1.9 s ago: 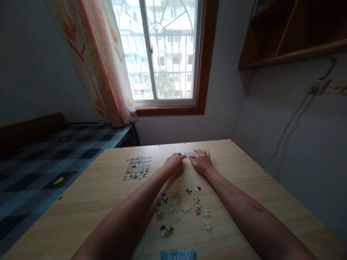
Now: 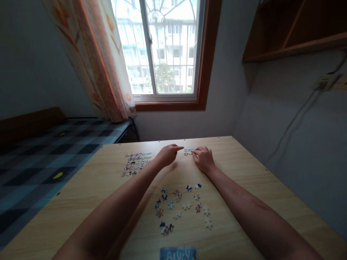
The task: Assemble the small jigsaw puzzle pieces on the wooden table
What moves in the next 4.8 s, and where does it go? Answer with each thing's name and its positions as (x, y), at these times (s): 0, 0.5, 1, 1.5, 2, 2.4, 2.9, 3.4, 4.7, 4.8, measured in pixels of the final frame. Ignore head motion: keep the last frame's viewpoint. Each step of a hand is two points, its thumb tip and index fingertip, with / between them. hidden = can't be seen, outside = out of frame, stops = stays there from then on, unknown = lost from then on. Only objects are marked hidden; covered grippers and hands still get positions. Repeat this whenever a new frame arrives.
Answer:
navy and white puzzle piece: (189, 188) (189, 188) (195, 169) (199, 156) (195, 154) stops
left hand: (176, 151)/(184, 148) (157, 179)/(161, 180) (164, 185)/(164, 184) (163, 185)/(164, 181) (164, 184)/(165, 180) (164, 183)/(165, 181) (162, 181)/(164, 179) stops
right hand: (193, 153)/(191, 153) (188, 186)/(188, 184) (195, 165)/(196, 165) (200, 155)/(199, 156) (197, 155)/(194, 152) (194, 158)/(191, 154) (199, 152)/(197, 151) (199, 155)/(198, 154) stops

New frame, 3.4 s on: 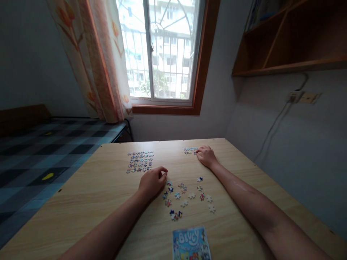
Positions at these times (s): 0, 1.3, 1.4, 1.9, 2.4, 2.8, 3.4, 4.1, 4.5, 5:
left hand: (165, 174)/(167, 174) (165, 174)/(167, 173) (165, 174)/(167, 173) (165, 175)/(167, 173) (165, 174)/(168, 173) (165, 174)/(167, 173) (165, 174)/(168, 173) (165, 174)/(167, 173) (167, 180)/(171, 177) (164, 181)/(168, 184)

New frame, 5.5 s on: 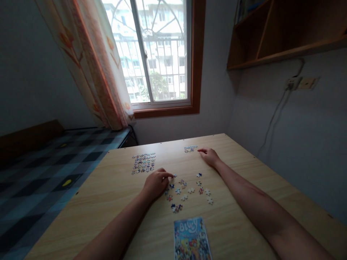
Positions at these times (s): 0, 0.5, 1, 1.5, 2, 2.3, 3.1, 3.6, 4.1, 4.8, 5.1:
blue multicolored puzzle piece: (174, 177) (174, 176) (188, 165) (197, 154) hidden hidden (196, 150) stops
right hand: (201, 153)/(197, 152) (182, 173)/(173, 176) (190, 166)/(186, 168) (199, 153)/(198, 154) (195, 156)/(193, 150) (194, 155)/(193, 151) (199, 152)/(197, 150) (200, 154)/(196, 151) (200, 153)/(197, 150) (183, 174)/(185, 174) (181, 181)/(173, 188)

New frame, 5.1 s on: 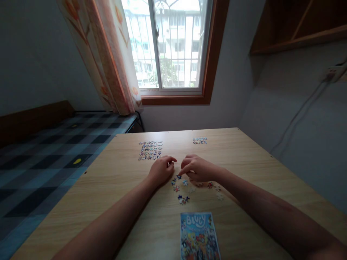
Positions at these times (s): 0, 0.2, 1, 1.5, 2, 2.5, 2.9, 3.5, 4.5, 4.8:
blue patterned puzzle piece: (173, 182) (173, 182) (170, 181) (206, 155) (211, 145) (209, 143) stops
left hand: (171, 165)/(177, 163) (171, 164)/(177, 163) (167, 158)/(171, 154) (168, 158)/(170, 154) (168, 159)/(172, 155) (169, 160)/(173, 156) (170, 160)/(173, 156) (170, 160)/(174, 157) (170, 161)/(175, 160) (170, 161)/(175, 160)
right hand: (188, 172)/(179, 178) (189, 173)/(181, 179) (176, 186)/(172, 182) (206, 153)/(207, 154) (212, 146)/(210, 147) (211, 144)/(209, 144) (210, 144)/(209, 144) (210, 144)/(208, 144) (196, 170)/(200, 168) (193, 171)/(186, 174)

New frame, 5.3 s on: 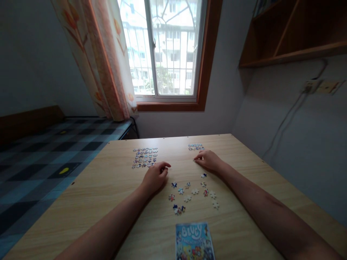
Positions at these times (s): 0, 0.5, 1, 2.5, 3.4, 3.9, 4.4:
pink and orange puzzle piece: (195, 160) (193, 155) (192, 154) stops
white and indigo puzzle piece: (204, 176) (204, 176) (204, 176) (204, 176) (201, 168) (201, 159) (199, 156)
right hand: (196, 161)/(194, 161) (196, 156)/(193, 154) (197, 156)/(193, 153) (196, 155)/(192, 151) (205, 170)/(205, 170) (204, 156)/(204, 156) (200, 156)/(199, 157)

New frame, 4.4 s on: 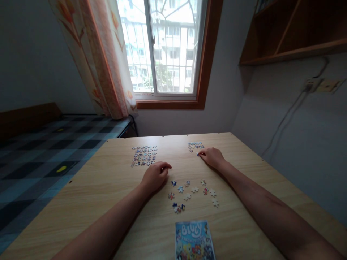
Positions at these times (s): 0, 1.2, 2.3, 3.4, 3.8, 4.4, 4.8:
dark blue puzzle piece: (174, 183) (174, 183) (174, 183) (201, 152) stops
right hand: (200, 155)/(199, 156) (197, 153)/(195, 151) (190, 180)/(187, 181) (204, 154)/(200, 153) (202, 154)/(198, 153) (203, 153)/(199, 151) (195, 161)/(191, 159)

